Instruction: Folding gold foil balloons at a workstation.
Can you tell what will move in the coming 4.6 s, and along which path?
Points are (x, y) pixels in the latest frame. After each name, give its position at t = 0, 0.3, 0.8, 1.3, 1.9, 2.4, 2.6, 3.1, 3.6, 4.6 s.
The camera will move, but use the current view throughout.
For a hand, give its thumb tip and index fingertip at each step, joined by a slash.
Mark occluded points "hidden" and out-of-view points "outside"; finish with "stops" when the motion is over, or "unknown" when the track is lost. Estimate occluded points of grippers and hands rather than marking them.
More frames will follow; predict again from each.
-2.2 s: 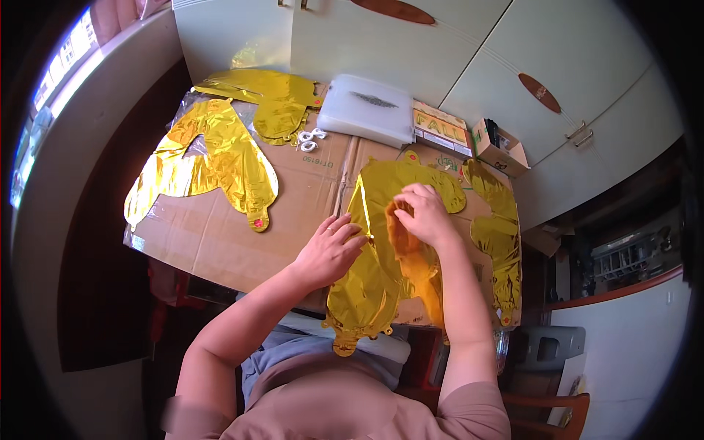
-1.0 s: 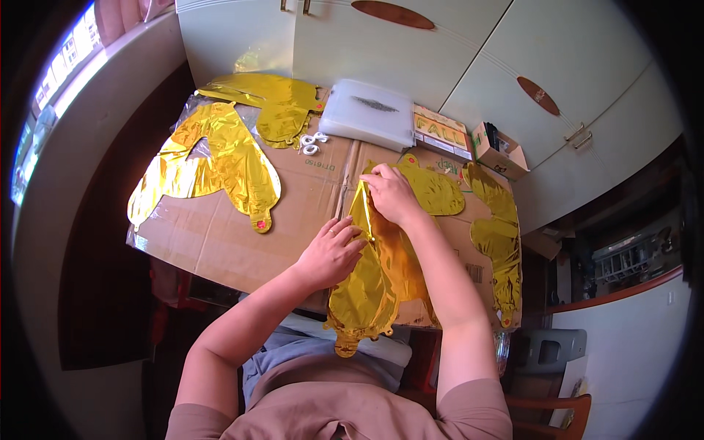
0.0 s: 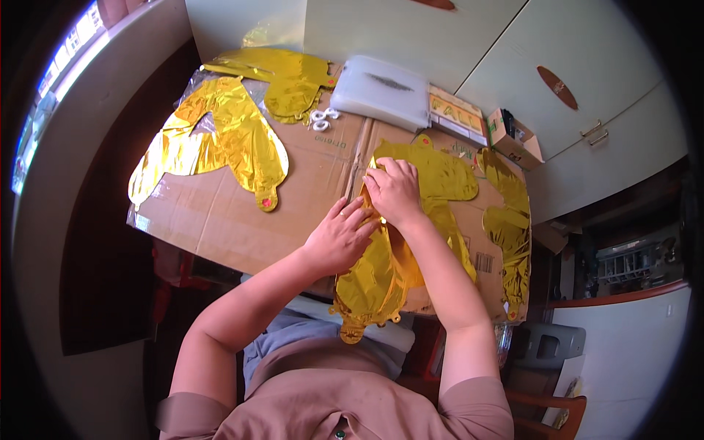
gold foil letter balloon stack: (394, 236) (391, 241) (387, 241) (386, 238) (387, 236) (387, 237) (388, 239) (395, 225) (403, 222) (401, 221)
left hand: (366, 241)/(380, 219) (365, 243)/(379, 219) (357, 338)/(365, 295) (342, 238)/(348, 230) (334, 287)/(346, 272) (367, 207)/(370, 202) (366, 205)/(379, 187) (365, 206)/(375, 183) (367, 212)/(375, 189) (370, 209)/(378, 190)
right hand: (367, 178)/(370, 165) (367, 181)/(370, 164) (367, 181)/(371, 163) (368, 182)/(371, 164) (365, 183)/(369, 163) (365, 185)/(368, 162) (364, 190)/(369, 162) (417, 157)/(419, 143) (460, 176)/(473, 181) (439, 165)/(440, 150)

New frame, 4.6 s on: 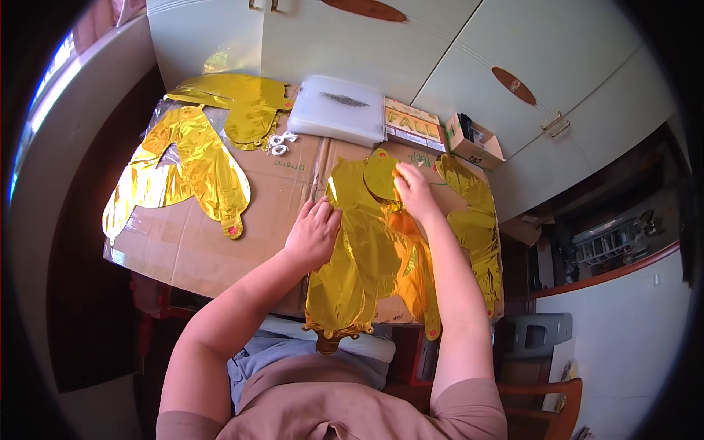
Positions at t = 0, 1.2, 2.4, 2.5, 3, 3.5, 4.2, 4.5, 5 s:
gold foil letter balloon stack: (363, 236) (354, 243) stops
left hand: (332, 229)/(337, 209) (328, 229)/(335, 207) (327, 231)/(335, 209) (328, 231)/(335, 209) (354, 250)/(341, 205) (350, 252)/(342, 206) (383, 210)/(399, 197) (380, 210)/(395, 198) (383, 211)/(394, 201)
right hand: (396, 178)/(397, 163) (351, 288)/(359, 282) (372, 257)/(380, 221) (371, 259)/(379, 223) (369, 260)/(377, 224) (380, 235)/(386, 208) (376, 237)/(383, 207) (377, 244)/(385, 213) (377, 304)/(387, 274)

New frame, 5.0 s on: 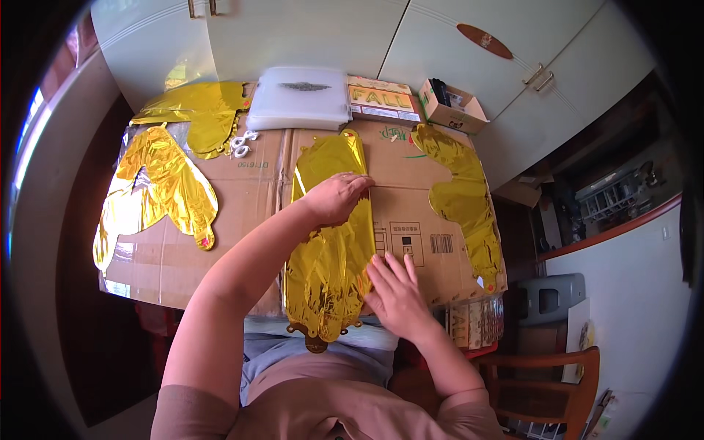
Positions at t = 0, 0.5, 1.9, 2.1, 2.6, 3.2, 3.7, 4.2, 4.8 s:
left hand: (360, 195)/(371, 182) (363, 192)/(371, 183) (363, 153)/(365, 146) (358, 165)/(363, 154) (365, 183)/(367, 170) (365, 185)/(365, 180) (363, 164)/(360, 157) (363, 162)/(365, 146) (321, 195)/(323, 171)
right hand: (364, 294)/(371, 262) (352, 239)/(362, 213) (350, 241)/(360, 214) (350, 241)/(361, 214) (350, 240)/(361, 213) (352, 240)/(361, 214) (351, 241)/(361, 214) (351, 242)/(361, 215) (354, 237)/(363, 214)

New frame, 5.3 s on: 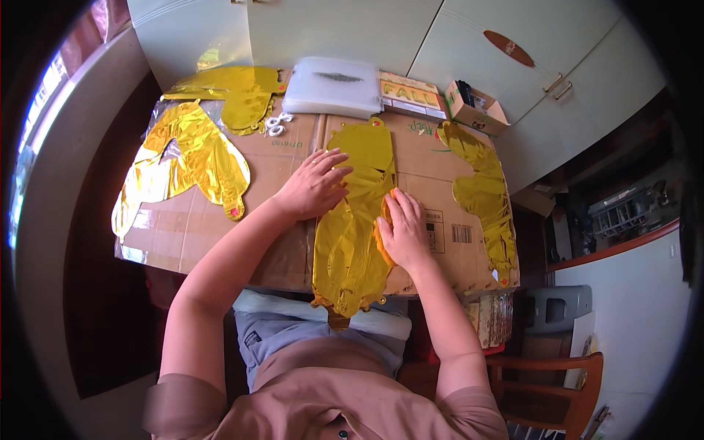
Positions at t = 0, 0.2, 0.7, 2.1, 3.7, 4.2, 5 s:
left hand: (344, 194)/(350, 172) (351, 239)/(363, 221) (347, 253)/(357, 239) (317, 262)/(319, 254) (318, 260)/(311, 244) (310, 260)/(312, 229) (307, 256)/(316, 228)
right hand: (380, 219)/(390, 195) (380, 219)/(391, 195) (392, 264)/(390, 249) (381, 270)/(380, 262) (375, 262)/(388, 259) stops

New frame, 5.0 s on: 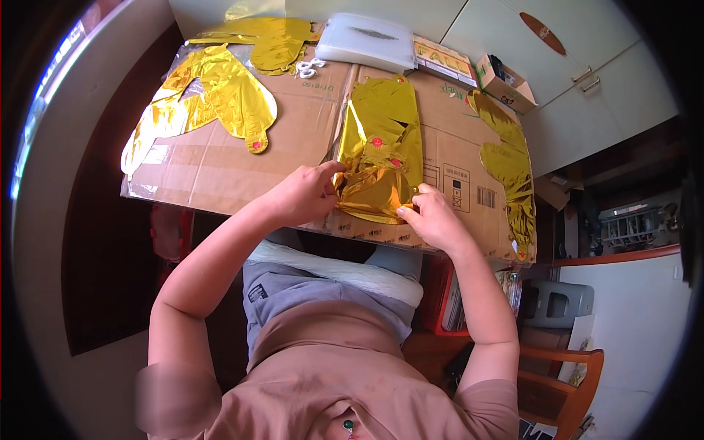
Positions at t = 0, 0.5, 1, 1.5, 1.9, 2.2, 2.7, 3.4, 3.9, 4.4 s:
gold foil letter balloon stack: (380, 152) (382, 153) (383, 153) (382, 154) (384, 152) (382, 151) (383, 151) (383, 150) (382, 155) (378, 169)
left hand: (330, 198)/(341, 171) (329, 188)/(342, 150) (375, 234)/(378, 179) unknown
right hand: (399, 211)/(415, 216) (398, 210)/(413, 213) (399, 211)/(413, 212) (420, 205)/(424, 206) (366, 208)/(385, 169) unknown

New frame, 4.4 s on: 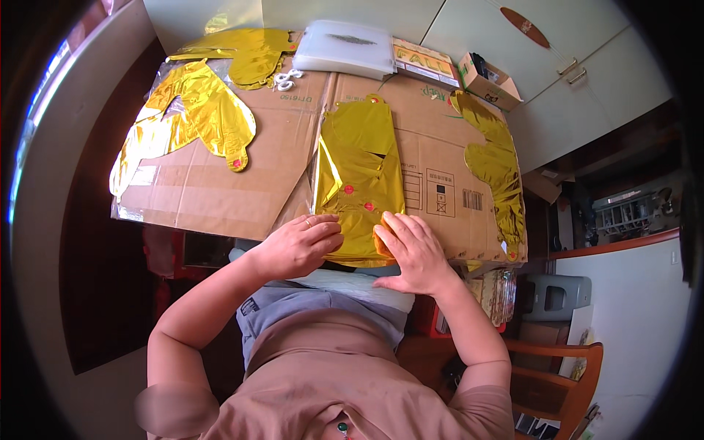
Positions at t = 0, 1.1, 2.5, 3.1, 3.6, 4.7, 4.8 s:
gold foil letter balloon stack: (360, 179) (355, 183) (358, 195) (357, 196) (358, 196) (360, 181) (361, 181)
left hand: (319, 253)/(342, 238) (319, 244)/(332, 234) (313, 256)/(332, 242) (327, 254)/(335, 242) (328, 253)/(339, 241) (332, 214)/(333, 205) (330, 211)/(329, 207)
right hand: (379, 271)/(380, 228) (386, 268)/(379, 240) (402, 238)/(391, 226) (398, 241)/(394, 235) (398, 242)/(391, 233) (397, 225)/(396, 207) (396, 223)/(395, 205)

